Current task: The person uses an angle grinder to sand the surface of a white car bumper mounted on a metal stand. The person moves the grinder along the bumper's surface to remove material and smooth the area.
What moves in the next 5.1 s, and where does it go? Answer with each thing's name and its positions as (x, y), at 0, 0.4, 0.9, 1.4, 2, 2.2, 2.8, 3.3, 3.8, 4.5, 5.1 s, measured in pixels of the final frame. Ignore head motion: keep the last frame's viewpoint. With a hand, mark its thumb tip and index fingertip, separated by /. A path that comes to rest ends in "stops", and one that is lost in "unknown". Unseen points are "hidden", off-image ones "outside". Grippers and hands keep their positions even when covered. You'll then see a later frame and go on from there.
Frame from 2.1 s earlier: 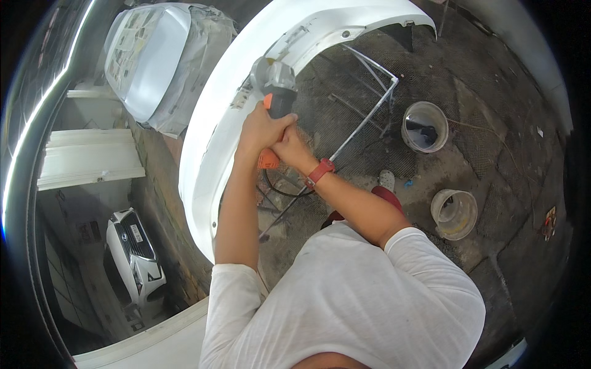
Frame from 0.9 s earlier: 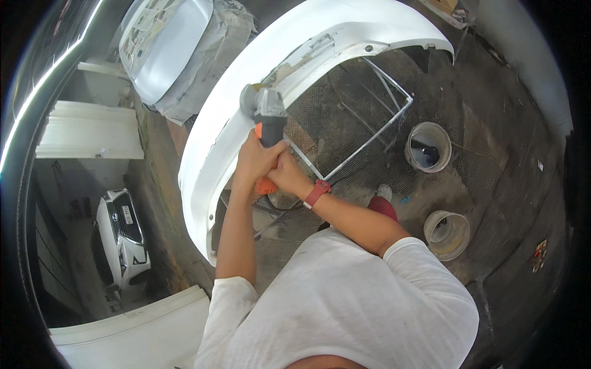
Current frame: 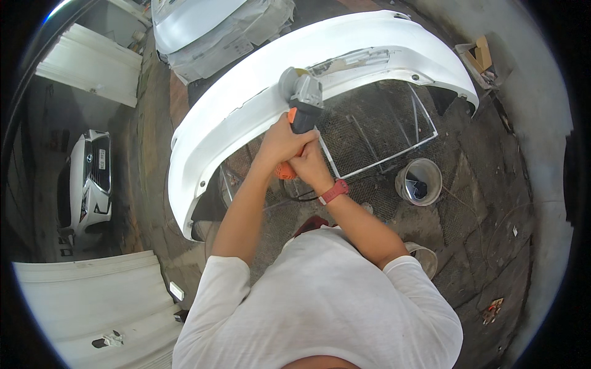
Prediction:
orange and grey angle grinder: (303, 117) (277, 143) (351, 120) (333, 105) (316, 105) (314, 110) (304, 112) (295, 118) (288, 125) (271, 129) (262, 137)
left hand: (317, 134)/(293, 122) (295, 155)/(284, 139) (366, 131)/(364, 122) (348, 97)/(338, 100) (329, 97)/(325, 98) (327, 101)/(326, 102) (316, 104)/(314, 106) (305, 109)/(306, 109) (295, 114)/(298, 114) (279, 121)/(282, 119) (270, 129)/(275, 128)
right hand: (281, 152)/(297, 131) (278, 180)/(292, 148) (352, 145)/(359, 118) (343, 116)/(345, 102) (326, 118)/(331, 104) (325, 122)/(330, 107) (314, 123)/(319, 108) (306, 130)/(311, 114) (298, 136)/(304, 119) (280, 139)/(285, 124) (269, 148)/(274, 133)

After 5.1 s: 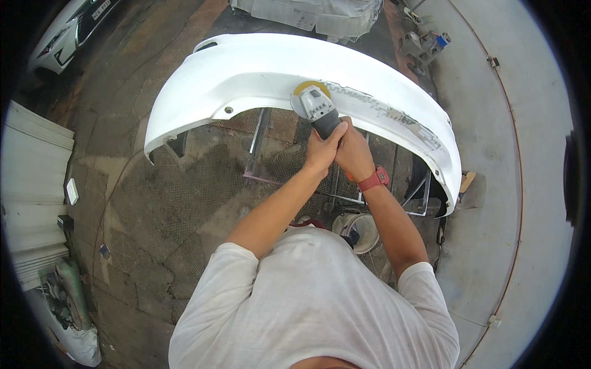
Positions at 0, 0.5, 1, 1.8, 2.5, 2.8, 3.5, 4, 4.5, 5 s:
orange and grey angle grinder: (325, 121) (314, 118) (301, 116) (282, 112) (296, 115) (295, 115) (333, 126) (322, 128) (307, 125) (295, 120)
left hand: (344, 124)/(334, 122) (334, 119)/(326, 118) (319, 115)/(313, 114) (297, 109)/(295, 109) (314, 114)/(308, 114) (312, 112)/(307, 113) (350, 129)/(341, 126) (341, 131)/(330, 130) (327, 125)/(319, 126) (315, 118)/(308, 118)
right hand: (328, 136)/(339, 128) (316, 132)/(329, 124) (303, 130)/(317, 122) (286, 126)/(300, 116) (298, 130)/(312, 119) (299, 128)/(311, 119) (332, 142)/(344, 135) (326, 142)/(336, 136) (313, 139)/(323, 132) (302, 133)/(313, 127)

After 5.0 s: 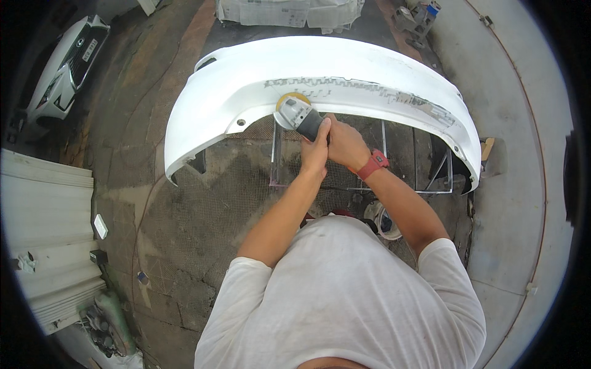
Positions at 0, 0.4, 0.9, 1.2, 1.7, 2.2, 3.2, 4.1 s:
orange and grey angle grinder: (309, 124) (306, 119) (297, 115) (290, 114) (289, 115) (322, 125) (336, 122) (342, 126)
left hand: (328, 118)/(321, 118) (324, 117)/(317, 117) (315, 113)/(309, 113) (309, 112)/(304, 114) (306, 110)/(301, 112) (340, 120)/(332, 121) (354, 123)/(344, 122) (362, 124)/(346, 121)
right hand: (318, 135)/(328, 126) (315, 135)/(323, 123) (307, 133)/(316, 121) (302, 131)/(311, 119) (302, 134)/(309, 118) (330, 141)/(339, 128) (341, 138)/(351, 129) (349, 139)/(359, 133)

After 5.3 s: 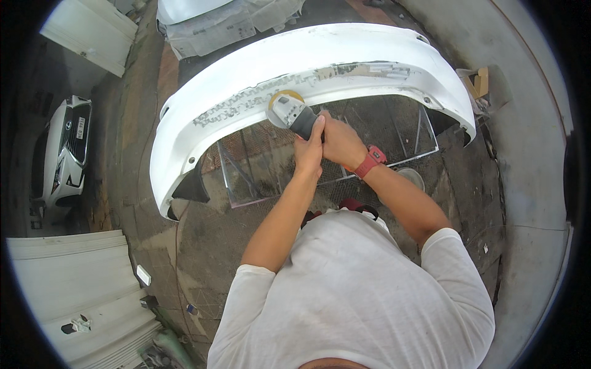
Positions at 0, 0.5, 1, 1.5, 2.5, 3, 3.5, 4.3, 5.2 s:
orange and grey angle grinder: (304, 122) (313, 121) (309, 121) (306, 121) (329, 112) (311, 117) (293, 123) (305, 121) (318, 114)
left hand: (321, 117)/(318, 118) (331, 115)/(324, 117) (326, 116)/(318, 117) (324, 116)/(316, 118) (348, 112)/(339, 112) (329, 113)/(325, 116) (310, 117)/(308, 120) (323, 116)/(318, 118) (339, 112)/(331, 115)
right hand: (313, 137)/(322, 125) (322, 137)/(331, 125) (318, 139)/(327, 125) (316, 137)/(325, 124) (337, 130)/(346, 118) (322, 137)/(330, 122) (305, 139)/(314, 127) (317, 140)/(325, 125) (328, 133)/(337, 121)

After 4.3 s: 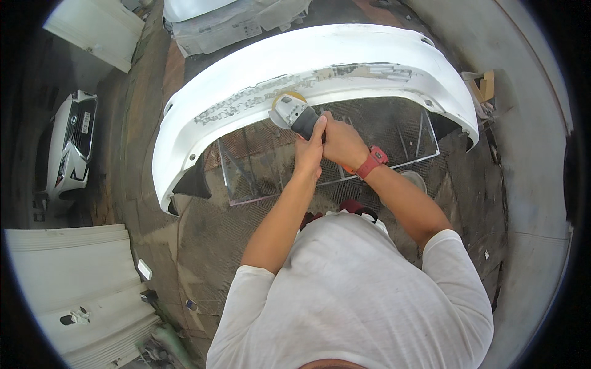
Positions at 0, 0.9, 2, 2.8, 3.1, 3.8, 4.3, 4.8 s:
orange and grey angle grinder: (305, 122) (318, 115) (303, 121) (310, 117) (312, 115) (307, 115) (297, 114) (312, 114)
left hand: (322, 117)/(318, 118) (338, 113)/(331, 116) (320, 115)/(315, 117) (328, 113)/(323, 116) (332, 112)/(325, 114) (326, 110)/(320, 112) (316, 109)/(310, 112) (333, 111)/(323, 114)
right hand: (316, 141)/(325, 126) (327, 134)/(337, 122) (314, 138)/(323, 124) (318, 136)/(329, 123) (322, 130)/(333, 121) (317, 132)/(327, 120) (308, 132)/(317, 118) (320, 131)/(331, 120)

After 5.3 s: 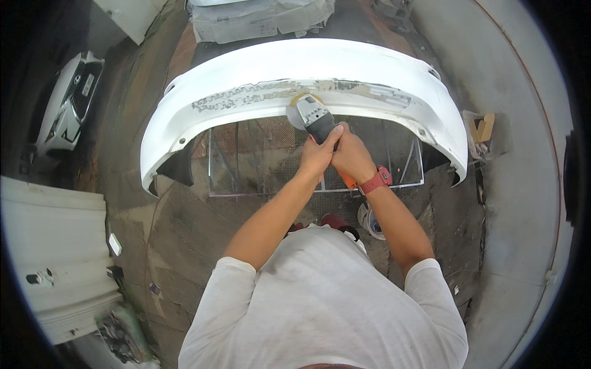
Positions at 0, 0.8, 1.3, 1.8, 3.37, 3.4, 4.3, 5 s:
orange and grey angle grinder: (320, 126) (274, 130) (296, 134) (290, 136) (262, 135) (263, 135) (279, 130) (284, 128)
left hand: (340, 126)/(333, 128) (288, 127)/(291, 130) (309, 135)/(307, 137) (303, 135)/(301, 137) (273, 130)/(280, 133) (274, 130)/(281, 134) (291, 128)/(291, 129) (297, 126)/(297, 127)
right hand: (323, 145)/(337, 135) (278, 148)/(290, 136) (291, 149)/(304, 137) (290, 153)/(302, 140) (265, 149)/(277, 138) (266, 150)/(278, 138) (278, 146)/(290, 134) (285, 144)/(298, 132)

